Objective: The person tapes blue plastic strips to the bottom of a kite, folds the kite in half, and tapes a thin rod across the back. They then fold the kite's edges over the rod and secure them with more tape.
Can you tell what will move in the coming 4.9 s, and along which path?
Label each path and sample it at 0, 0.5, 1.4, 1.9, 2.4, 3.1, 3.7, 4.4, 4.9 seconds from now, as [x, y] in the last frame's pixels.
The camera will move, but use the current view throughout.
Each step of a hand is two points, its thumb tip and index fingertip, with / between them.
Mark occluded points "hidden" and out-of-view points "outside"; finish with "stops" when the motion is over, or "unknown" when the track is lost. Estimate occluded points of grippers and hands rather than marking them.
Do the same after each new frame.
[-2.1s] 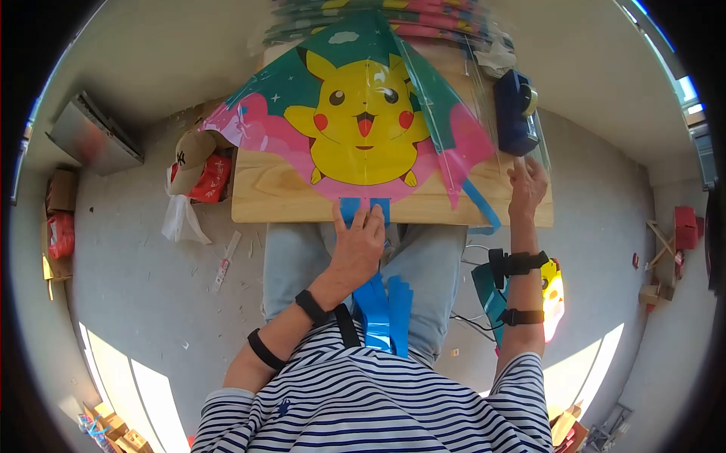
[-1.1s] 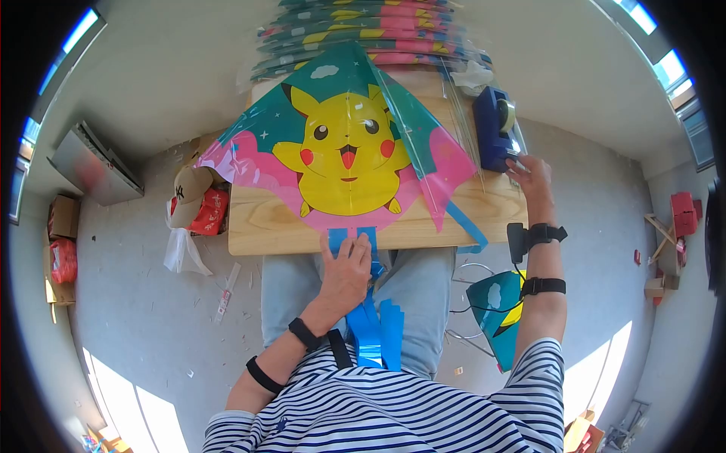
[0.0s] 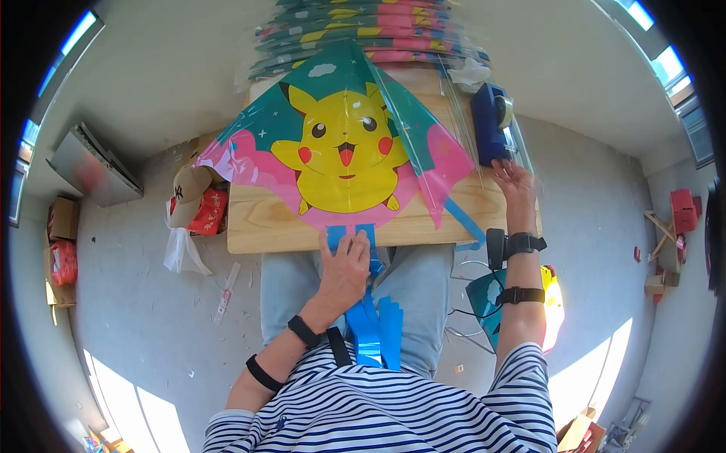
piece of clear tape: hidden hidden hidden [508, 158] [481, 163] [349, 218] stops
right hand: [513, 163]/[509, 160] [504, 158]/[507, 159] [512, 165]/[511, 163] [507, 161]/[506, 169] [480, 161]/[482, 164] [363, 213]/[361, 213] [357, 215]/[357, 213] [356, 217]/[355, 213] [358, 206]/[357, 203]

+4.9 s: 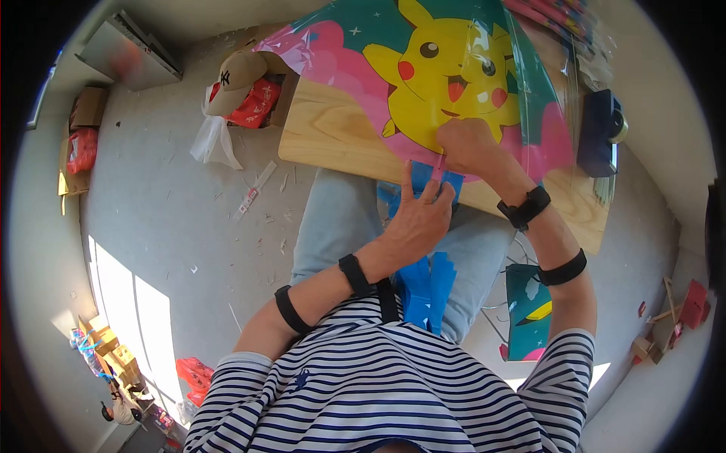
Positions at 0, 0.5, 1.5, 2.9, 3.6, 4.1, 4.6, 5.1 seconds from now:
piece of clear tape: hidden hidden hidden [600, 174] [591, 185] [537, 164] [444, 159] [439, 165]
right hand: [453, 151]/[452, 147] [470, 145]/[472, 141] [617, 168]/[614, 169] [598, 172]/[597, 173] [593, 186]/[595, 194] [539, 170]/[542, 169] [463, 160]/[462, 160] [461, 167]/[456, 165]

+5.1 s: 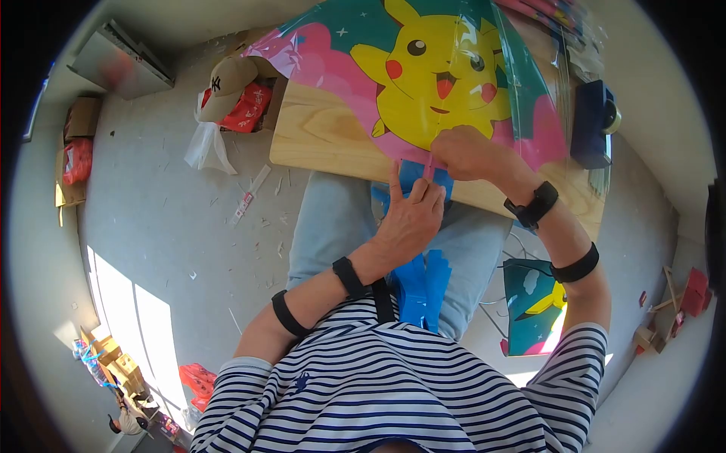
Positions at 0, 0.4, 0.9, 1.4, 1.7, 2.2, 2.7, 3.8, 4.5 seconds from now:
Pikachu kite: [446, 80] [446, 80] [446, 80] [446, 80] [446, 80] [446, 80] [443, 76] [510, 115] [469, 119]
left hand: [433, 210]/[440, 186] [432, 212]/[434, 199] [435, 215]/[434, 205] [435, 214]/[433, 204] [434, 215]/[434, 203] [436, 211]/[436, 202] [431, 217]/[445, 179] [430, 249]/[451, 229] [394, 192]/[396, 145]
right hand: [453, 164]/[447, 162] [449, 164]/[444, 160] [449, 160]/[445, 155] [456, 150]/[457, 143] [452, 163]/[455, 158] [476, 148]/[482, 144] [551, 135]/[563, 129] [488, 128]/[498, 126] [500, 158]/[502, 130]

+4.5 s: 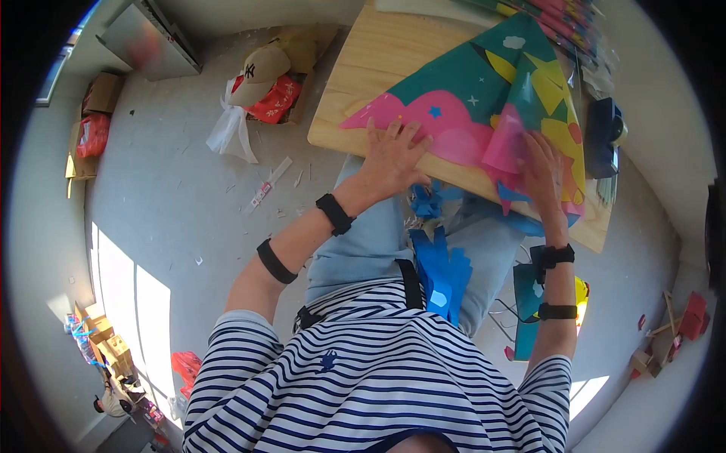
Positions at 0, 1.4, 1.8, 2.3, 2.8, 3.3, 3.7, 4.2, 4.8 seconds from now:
Pikachu kite: [499, 119] [486, 112] stops
blue plastic strip: [459, 277] [475, 287] [483, 276] [524, 207] [482, 89] [336, 176] [372, 186] [387, 212] [311, 188]
left hand: [424, 183]/[430, 140] [453, 268]/[454, 251] [495, 261]/[492, 259] [535, 98]/[537, 98] outside [344, 146]/[351, 143] [384, 206]/[396, 197] [388, 238]/[406, 231] [233, 237]/[243, 219]
right hand: [521, 161]/[524, 135] [487, 252]/[499, 253] [513, 220]/[515, 219] [506, 230]/[503, 242] [473, 121]/[460, 129] [407, 168]/[402, 152] [411, 161]/[401, 155] [423, 188]/[407, 166] [467, 118]/[466, 134]

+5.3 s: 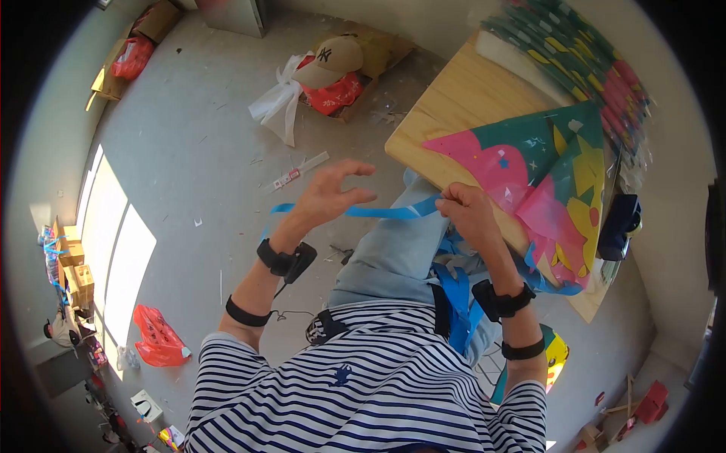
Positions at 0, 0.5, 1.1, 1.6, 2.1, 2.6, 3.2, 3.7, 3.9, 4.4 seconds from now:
blue plastic strip: [380, 213] [433, 177] [446, 162] [440, 159] [449, 154] stops
left hand: [368, 196]/[371, 174] [423, 186]/[422, 187] [435, 168]/[427, 169] [429, 168]/[416, 165] [432, 179]/[444, 160] [431, 183]/[442, 160] stops
right hand: [441, 202]/[445, 206] [453, 175]/[455, 179] [457, 183]/[462, 160] [448, 180]/[452, 161] [445, 180]/[453, 158] [453, 181]/[464, 161] unknown

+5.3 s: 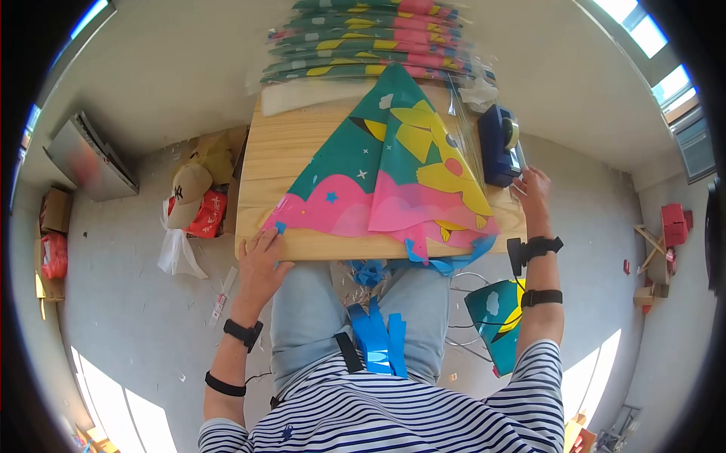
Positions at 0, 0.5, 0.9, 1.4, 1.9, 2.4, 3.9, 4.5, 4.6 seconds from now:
piece of clear tape: hidden hidden hidden hidden [513, 177] [477, 174] [282, 219] stops
right hand: [527, 165]/[525, 166] [523, 159]/[522, 164] [524, 174]/[521, 174] [526, 180]/[517, 185] [514, 176]/[515, 179] [478, 157]/[478, 159] [285, 212]/[285, 211] [288, 218]/[293, 211] [288, 222]/[293, 214]

